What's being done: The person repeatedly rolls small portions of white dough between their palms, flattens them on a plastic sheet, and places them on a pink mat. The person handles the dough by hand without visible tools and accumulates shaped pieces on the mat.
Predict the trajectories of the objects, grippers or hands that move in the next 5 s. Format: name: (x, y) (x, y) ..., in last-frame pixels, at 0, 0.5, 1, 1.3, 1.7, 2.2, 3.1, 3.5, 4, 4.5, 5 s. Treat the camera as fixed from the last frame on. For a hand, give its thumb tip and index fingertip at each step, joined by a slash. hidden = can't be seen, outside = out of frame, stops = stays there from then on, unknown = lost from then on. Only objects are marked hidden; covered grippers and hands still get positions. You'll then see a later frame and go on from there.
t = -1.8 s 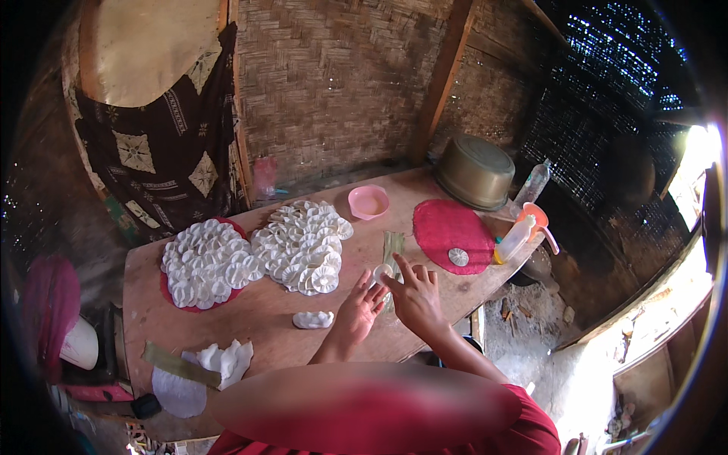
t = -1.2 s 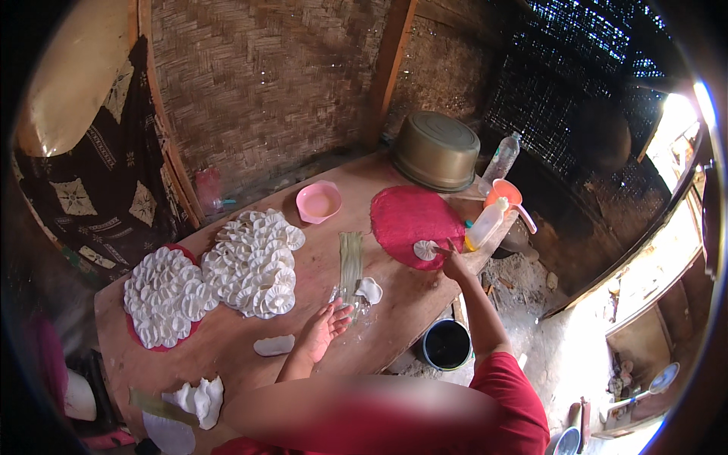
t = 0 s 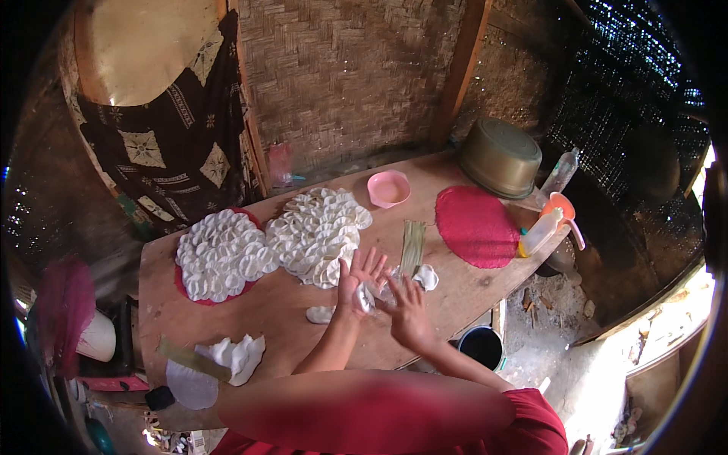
ridged white dough disc: (365, 297) (348, 307) (343, 303) (360, 301) (368, 286) (365, 274) (340, 273) stops
left hand: (341, 256)/(359, 247) (317, 265)/(341, 250) (310, 265)/(331, 247) (318, 266)/(347, 262) (375, 295)/(365, 279) (370, 286)/(344, 256) (337, 292)/(322, 272) (380, 292)/(365, 267) (351, 321)/(387, 302) (362, 316)/(391, 281) (341, 332)/(365, 274)
right hand: (403, 312)/(380, 299) (378, 316)/(348, 303) (364, 300)/(368, 272) (363, 298)/(368, 272) (376, 291)/(379, 262) (375, 279)/(373, 250) (413, 254)/(413, 235) (420, 286)/(430, 273) (354, 333)/(357, 303) (368, 361)/(365, 286) (396, 369)/(370, 296)

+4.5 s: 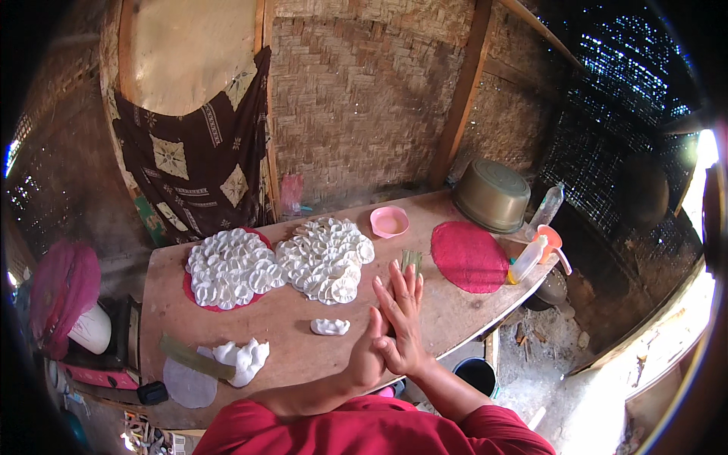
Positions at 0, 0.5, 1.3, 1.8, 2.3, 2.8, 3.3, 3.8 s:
small white dough piece: hidden hidden hidden (333, 316) (377, 322) (411, 289) (409, 304) (414, 289)
clear plastic sheet: (398, 306) (398, 306) (398, 306) (392, 310) (390, 289) (388, 298) (396, 310) (393, 287)
left hand: (369, 308)/(392, 286) (353, 315)/(372, 275) (370, 341)/(392, 346) (316, 280)/(340, 278) (366, 295)/(389, 287) (387, 311)/(394, 310) (414, 346)/(403, 326) (411, 352)/(403, 330)
right hand: (374, 341)/(374, 280) (399, 344)/(378, 286) (368, 340)/(353, 306) (389, 336)/(394, 326) (389, 303)/(390, 297) (406, 294)/(412, 287) (399, 316)/(418, 297) (406, 293)/(422, 276)

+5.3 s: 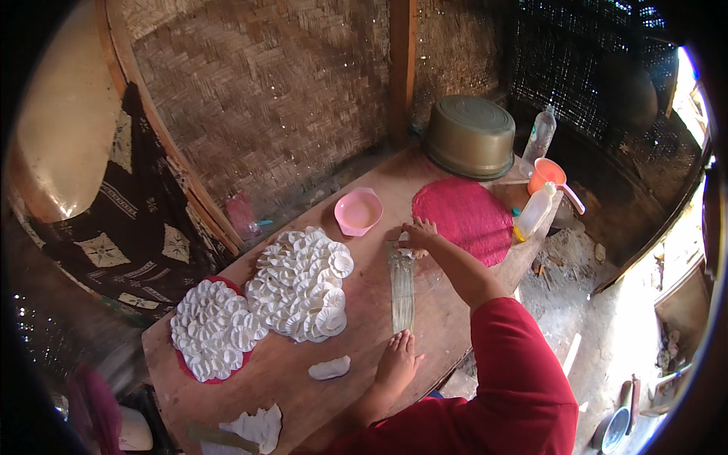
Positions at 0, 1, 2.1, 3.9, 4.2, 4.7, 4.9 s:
small white dough piece: (404, 241) (339, 336) (379, 341) (404, 351) (402, 340) (388, 334) (391, 330)
clear plastic sheet: (397, 251) (415, 320) (428, 308) (433, 326) stops
left hand: (424, 354)/(411, 334) (339, 329)/(335, 321) (374, 330)/(368, 328) (405, 343)/(408, 342) (396, 336)/(394, 333) (381, 327)/(389, 324) (380, 323)/(389, 318)
right hand: (396, 247)/(403, 229) (410, 304)/(421, 278) (407, 309)/(406, 313) (426, 313)/(416, 332) (431, 307)/(412, 320) (406, 326)/(411, 309) (405, 324)/(411, 305)

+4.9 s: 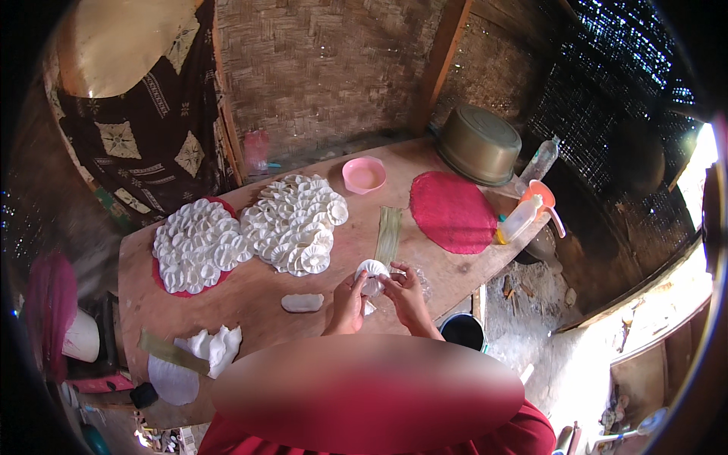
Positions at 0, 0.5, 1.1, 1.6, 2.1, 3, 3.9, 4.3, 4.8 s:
small white dough piece: (371, 275) (462, 239) (454, 235) stops
oblong white dough lump: (303, 303) (303, 303) (308, 304) (331, 310) (339, 315) (291, 314) stops
clear plastic sheet: (415, 284) (415, 284) (415, 284) (415, 284) (415, 284) (415, 284) (415, 284) (405, 294) (401, 296)
small white dough piece: (369, 307) (369, 307) (369, 307) (347, 295) (364, 295) hidden hidden (340, 294) (347, 299)
left hand: (361, 270)/(369, 270) (357, 314)/(351, 290) (307, 321)/(301, 297) (340, 318)/(328, 302) (333, 324)/(330, 307) (350, 278)/(383, 252) (360, 299)/(379, 316) (332, 262)/(358, 261) (338, 270)/(365, 269)
right hand: (383, 278)/(391, 265) (464, 229)/(472, 222) (375, 299)/(375, 287) (342, 300)/(346, 283) (373, 288)/(364, 288) (318, 350)/(320, 283) (335, 366)/(324, 303) (423, 282)/(437, 276) (411, 292)/(425, 281)

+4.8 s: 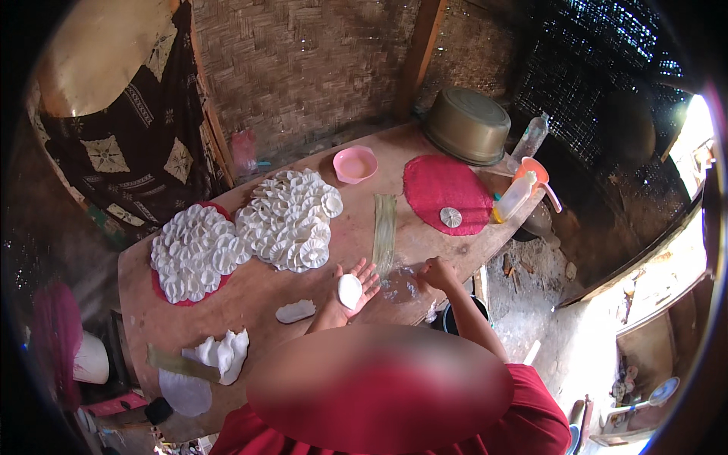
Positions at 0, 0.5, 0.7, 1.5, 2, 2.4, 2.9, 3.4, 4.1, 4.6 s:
clear plastic sheet: (404, 283) (353, 270) (350, 289) (370, 256) (374, 224) (375, 211) (400, 290) stops
small white dough piece: (349, 291) (367, 283) (374, 282) (389, 257) (395, 223) (389, 204) (454, 235) (391, 251) (384, 256) (384, 261)
left hand: (338, 262)/(364, 259) (363, 257)/(387, 255) (380, 275)/(383, 262) (393, 305)/(385, 286) (393, 308)/(387, 289) (393, 300)/(384, 282) (396, 263)/(387, 254) (389, 259)/(388, 256) (375, 253)/(372, 250) (384, 264)/(380, 258)
right hand: (412, 278)/(425, 265) (363, 283)/(369, 267) (374, 280)/(383, 265) (381, 273)/(398, 244) (385, 229)/(401, 206) (379, 204)/(397, 184) (446, 232)/(455, 236) (399, 243)/(404, 247) (388, 252)/(384, 252) (392, 260)/(388, 251)

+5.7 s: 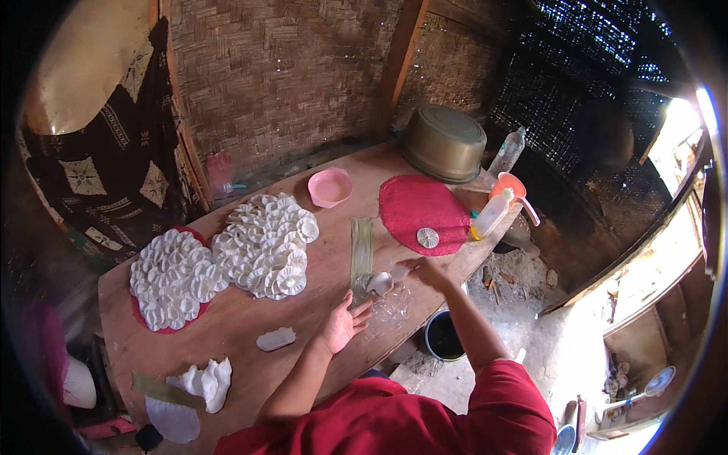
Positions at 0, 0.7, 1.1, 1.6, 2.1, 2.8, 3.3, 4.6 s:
small white dough piece: (428, 238) (428, 238) (407, 243) (358, 295) (339, 295) (334, 304) (316, 250) (295, 259)
clear plastic sheet: (384, 303) (384, 303) (384, 303) (384, 303) (384, 303) (384, 303) (384, 303) (355, 296)
small white dough piece: (399, 273) (427, 239) hidden hidden hidden hidden hidden hidden
white dough scrap: (379, 284) (379, 284) (379, 284) (379, 284) (379, 284) (379, 284) (379, 284) (408, 283)
left hand: (350, 296)/(357, 289) (336, 287)/(346, 283) (348, 270)/(354, 263) (329, 282)/(340, 287) (345, 298)/(320, 274) (340, 310)/(321, 279) (321, 293)/(297, 271) (333, 287)/(329, 285)
right hand: (409, 271)/(396, 266) (438, 246)/(427, 239) (428, 253)/(410, 241) (383, 304)/(366, 292) (367, 306)/(348, 294) (342, 308)/(337, 276) (322, 248)/(313, 222) (426, 266)/(406, 277)

